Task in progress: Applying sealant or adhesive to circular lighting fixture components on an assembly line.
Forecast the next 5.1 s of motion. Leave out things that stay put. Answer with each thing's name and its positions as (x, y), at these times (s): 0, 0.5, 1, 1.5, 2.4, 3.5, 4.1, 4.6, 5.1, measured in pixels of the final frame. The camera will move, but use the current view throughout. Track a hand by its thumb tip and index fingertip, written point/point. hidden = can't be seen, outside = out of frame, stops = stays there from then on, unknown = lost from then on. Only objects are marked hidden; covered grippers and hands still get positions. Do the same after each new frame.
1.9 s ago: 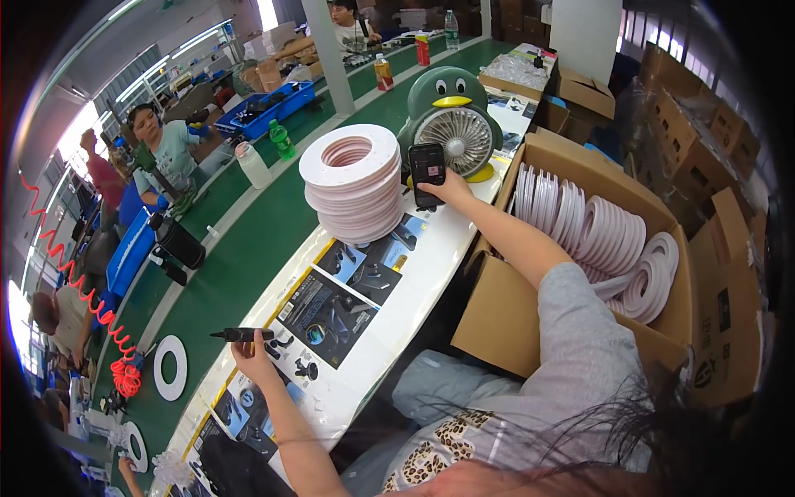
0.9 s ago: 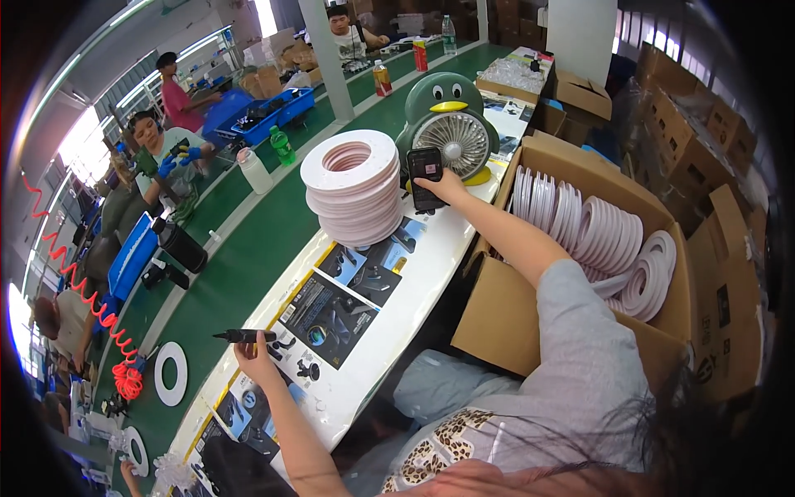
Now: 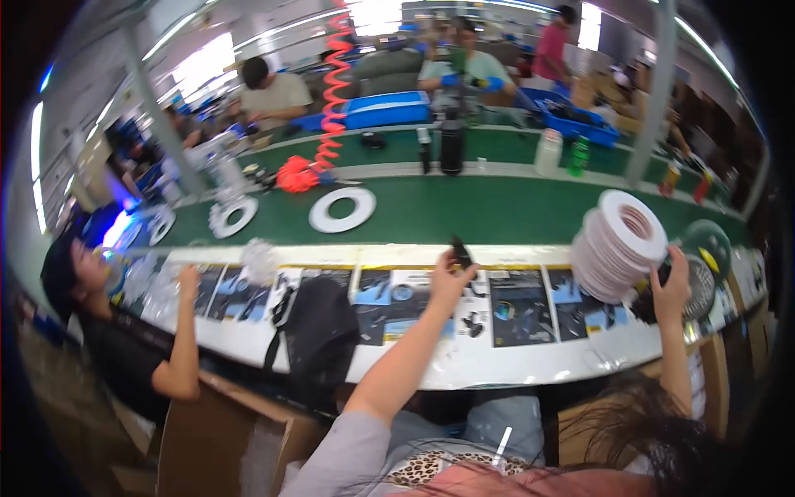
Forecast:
black glue bottle: (461, 255) (472, 253) (474, 250) (458, 245) (417, 235) (445, 238) (441, 235) stops
white ring-shaped light panel: (634, 225) (635, 220) (640, 218) (609, 192) (499, 302) stops
left hand: (477, 267)/(457, 252) (486, 264)/(466, 246) (487, 262)/(466, 244) (468, 253)/(449, 242) (432, 239)/(411, 229) (460, 246)/(435, 229) (456, 242)/(431, 228) stops
right hand: (656, 269)/(671, 247) (634, 259)/(637, 225) (638, 256)/(639, 227) (608, 254)/(616, 226) (528, 335)/(537, 307) (544, 341)/(547, 333) (543, 339)/(547, 342) stops

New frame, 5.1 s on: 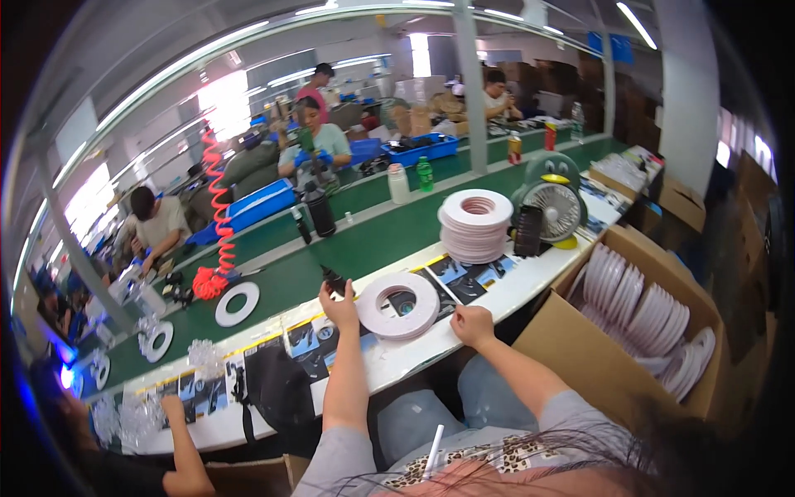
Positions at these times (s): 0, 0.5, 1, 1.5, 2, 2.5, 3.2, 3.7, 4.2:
black glue bottle: (334, 282) (339, 282) (340, 271) (430, 276) (436, 310) (425, 324) (472, 301) (489, 292) (504, 285)
white ring-shaped light panel: (397, 304) (397, 304) (397, 304) (397, 304) (397, 304) (397, 304) (399, 304) (397, 310) (402, 323)
left hand: (350, 281)/(328, 281) (352, 280)/(329, 281) (355, 272)/(328, 269) (442, 297)/(418, 277) (452, 329)/(435, 310) (439, 338)/(428, 326) (426, 344)/(406, 316) (419, 342)/(413, 311) (425, 360)/(417, 322)
right hand: (455, 315)/(460, 317) (463, 315)/(468, 318) (469, 309)/(471, 313) (459, 317)/(455, 294) (448, 336)/(444, 306) (438, 347)/(434, 320) (477, 324)/(474, 303) (498, 304)/(493, 292) (509, 293)/(510, 280)

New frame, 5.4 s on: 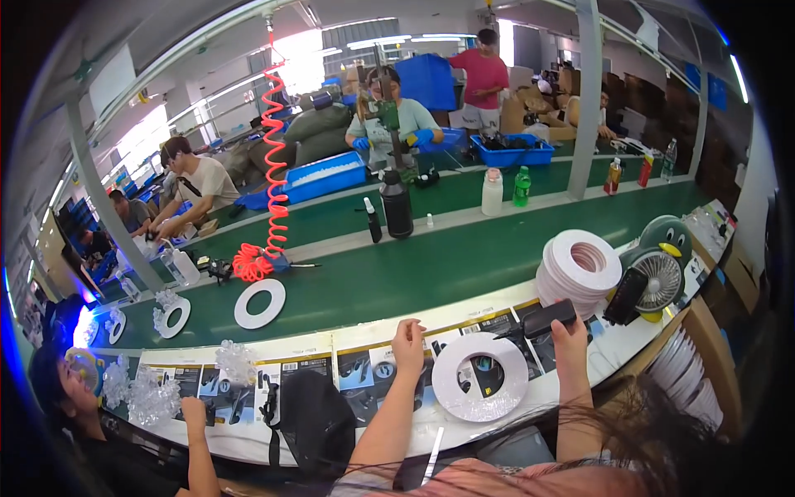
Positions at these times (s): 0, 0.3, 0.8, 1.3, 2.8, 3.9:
black glue bottle: (544, 321) (529, 312) (538, 316) (536, 312) (527, 310) (521, 315)
right hand: (550, 323)/(558, 301) (531, 311)/(531, 294) (531, 327)/(542, 296) (533, 319)/(541, 293) (542, 277)/(524, 295) (531, 283)/(516, 305)

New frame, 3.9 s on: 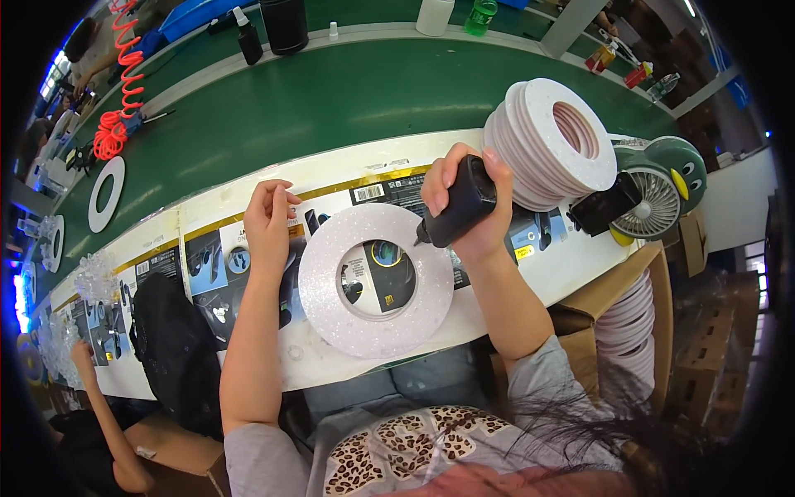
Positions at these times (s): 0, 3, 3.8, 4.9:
black glue bottle: (461, 203) (478, 187) (469, 207) (459, 206)
right hand: (491, 149)/(454, 183) (509, 136)/(477, 165) (491, 146)/(464, 186) (480, 142)/(453, 186)

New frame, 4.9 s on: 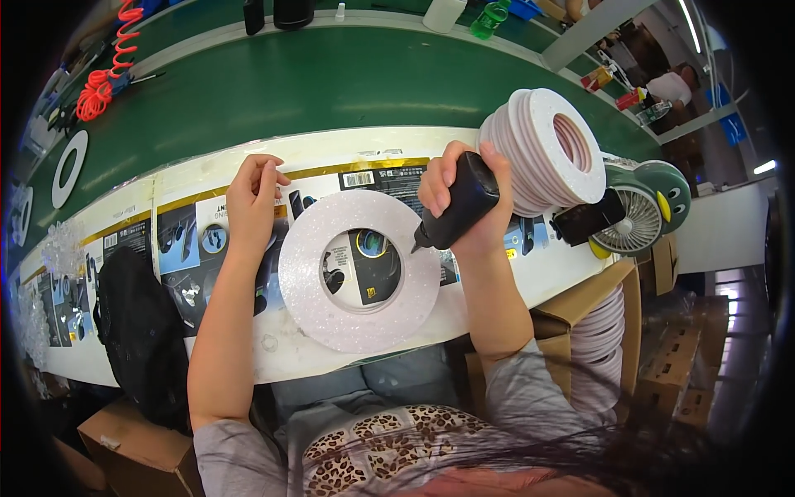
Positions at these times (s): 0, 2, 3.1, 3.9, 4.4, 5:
black glue bottle: (460, 203) (477, 192) (483, 272) (484, 267) (477, 299) (468, 295)
right hand: (489, 142)/(456, 181) (498, 138)/(473, 170) (539, 222)/(499, 250) (538, 221)/(500, 246) (540, 250)/(497, 281) (530, 248)/(487, 280)

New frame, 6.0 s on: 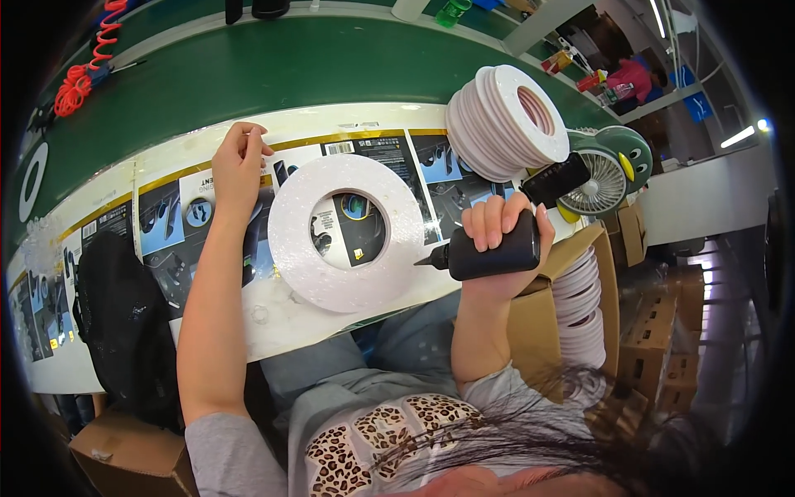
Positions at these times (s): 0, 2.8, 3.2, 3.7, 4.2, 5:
black glue bottle: (491, 248) (489, 237) (473, 255) (424, 261) (428, 261) (436, 260)
right hand: (546, 206)/(511, 228) (538, 197)/(506, 219) (532, 204)/(495, 238) (477, 200)/(439, 248) unknown

